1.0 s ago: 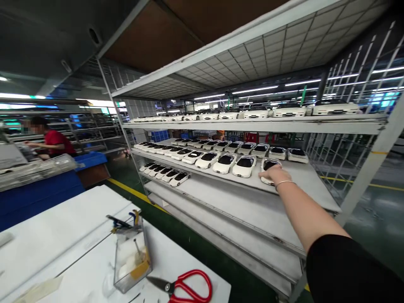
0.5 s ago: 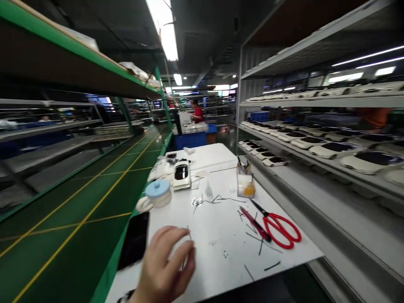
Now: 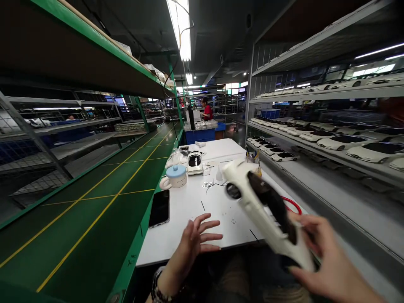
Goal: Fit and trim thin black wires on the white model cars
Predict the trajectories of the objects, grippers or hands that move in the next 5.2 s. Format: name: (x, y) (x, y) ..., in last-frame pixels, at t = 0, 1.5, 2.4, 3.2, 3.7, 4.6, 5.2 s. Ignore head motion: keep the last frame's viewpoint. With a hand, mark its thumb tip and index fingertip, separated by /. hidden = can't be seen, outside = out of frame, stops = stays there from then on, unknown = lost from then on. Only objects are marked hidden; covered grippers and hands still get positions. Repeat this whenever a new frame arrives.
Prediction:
white model car with black roof: (268, 215) (223, 218) (223, 215) (226, 200) (217, 200) stops
black tweezers: hidden (245, 202) (253, 198) (265, 199) (234, 203) (227, 188) (233, 185)
left hand: (190, 217)/(212, 216) (206, 214)/(208, 224) (209, 183)/(208, 179) (222, 202)/(224, 187) (199, 200)/(200, 194) (196, 199)/(197, 197) (214, 205)/(219, 203)
right hand: (288, 256)/(298, 220) (241, 197)/(238, 200) (248, 195)/(243, 195) (258, 201)/(259, 203) (230, 206)/(233, 204) (222, 194)/(226, 192) (231, 182)/(235, 183)

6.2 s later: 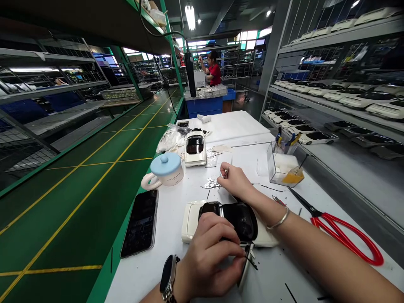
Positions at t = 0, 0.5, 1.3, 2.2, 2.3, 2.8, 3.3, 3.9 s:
black tweezers: (225, 173) (225, 173) (222, 175) (226, 173) (225, 172) (223, 173) (235, 177) (263, 188)
left hand: (238, 252)/(245, 256) (239, 252)/(246, 257) (239, 251)/(247, 256) (238, 250)/(246, 254) (237, 248)/(246, 254) (237, 250)/(245, 254) (235, 248)/(242, 252) (137, 253)/(130, 242)
right hand: (221, 179)/(225, 177) (221, 178)/(223, 176) (221, 179)/(221, 177) (224, 178)/(225, 176) (223, 178)/(224, 176) (221, 178)/(222, 176) (225, 178)/(230, 180) (247, 183)/(246, 187)

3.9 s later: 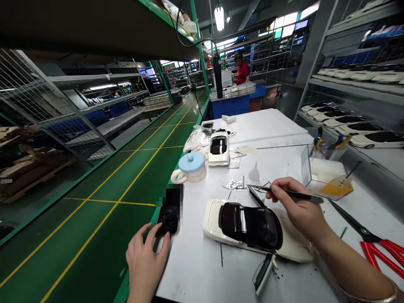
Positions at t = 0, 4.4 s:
black tweezers: (290, 194) (248, 174)
right hand: (272, 186)/(270, 190) (241, 179)/(244, 178)

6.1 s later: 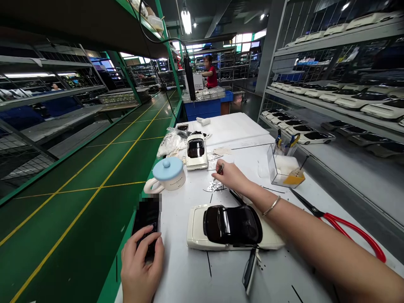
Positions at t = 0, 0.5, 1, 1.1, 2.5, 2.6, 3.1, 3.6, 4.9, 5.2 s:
black tweezers: (220, 172) (215, 171) (216, 170) (216, 170) (216, 167) (216, 167) (220, 167) (344, 264) (303, 261) (299, 259)
thin black wire: hidden hidden hidden hidden hidden hidden hidden (226, 253) (250, 263) (248, 261)
right hand: (215, 175)/(219, 172) (210, 175)/(214, 173) (210, 174)/(214, 172) (211, 174)/(215, 172) (214, 172)/(216, 168) (214, 172)/(215, 168) (215, 170)/(221, 168) (316, 250)/(338, 262) (300, 254)/(309, 259) (295, 252)/(305, 257)

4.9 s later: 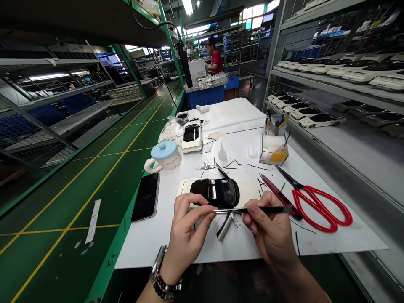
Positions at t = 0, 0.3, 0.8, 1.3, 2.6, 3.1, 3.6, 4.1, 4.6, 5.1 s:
black tweezers: (254, 210) (252, 209) (252, 209) (254, 210) (251, 208) (251, 207) (250, 207) (253, 207) (304, 197) (295, 205)
thin black wire: (214, 212) (213, 212) (213, 211) (211, 210) (207, 205) (208, 204) (209, 206) (209, 206) (208, 218) (209, 218)
left hand: (209, 211)/(217, 210) (208, 211)/(216, 210) (209, 211)/(215, 209) (207, 211)/(214, 209) (205, 207)/(208, 200) (203, 207)/(207, 202) (204, 206)/(208, 203) (205, 207)/(209, 205) (205, 224)/(210, 223) (206, 229)/(211, 227)
right hand: (250, 203)/(261, 210) (247, 202)/(259, 209) (248, 202)/(258, 210) (251, 207)/(258, 211) (239, 206)/(252, 211) (241, 205)/(253, 210) (241, 206)/(254, 210) (248, 204)/(260, 207) (308, 204)/(308, 200) (319, 200)/(326, 197)

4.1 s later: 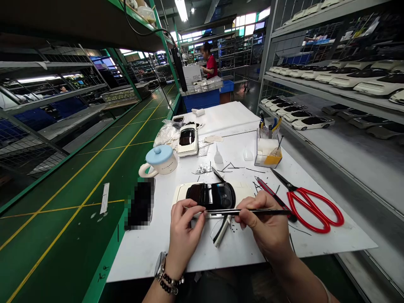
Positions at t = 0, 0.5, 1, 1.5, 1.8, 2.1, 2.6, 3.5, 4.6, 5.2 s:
black tweezers: (249, 212) (298, 199) (290, 208) (279, 222) (268, 235) (263, 236) (271, 238) (312, 203) hidden (234, 235)
red-handled scissors: (302, 197) (300, 196) (309, 198) (280, 206) (253, 214) (250, 214) (256, 215) (281, 198) stops
small translucent glue bottle: (218, 157) (218, 157) (218, 157) (218, 157) (218, 157) (218, 157) (218, 157) (218, 157) hidden (231, 218)
thin black wire: (206, 211) (204, 224) (205, 224) (206, 219) (205, 221) (205, 221) (203, 221) (205, 213) stops
left hand: (201, 212)/(205, 210) (201, 231)/(207, 230) (202, 236)/(207, 233) (205, 233)/(206, 234) (204, 233)/(205, 235) (204, 233)/(205, 234) (202, 234)/(203, 236) (197, 237)/(198, 254) (193, 230)/(195, 249) (192, 235)/(193, 253)
right hand: (243, 210)/(256, 212) (303, 206)/(303, 202) (313, 202)/(319, 199) unknown

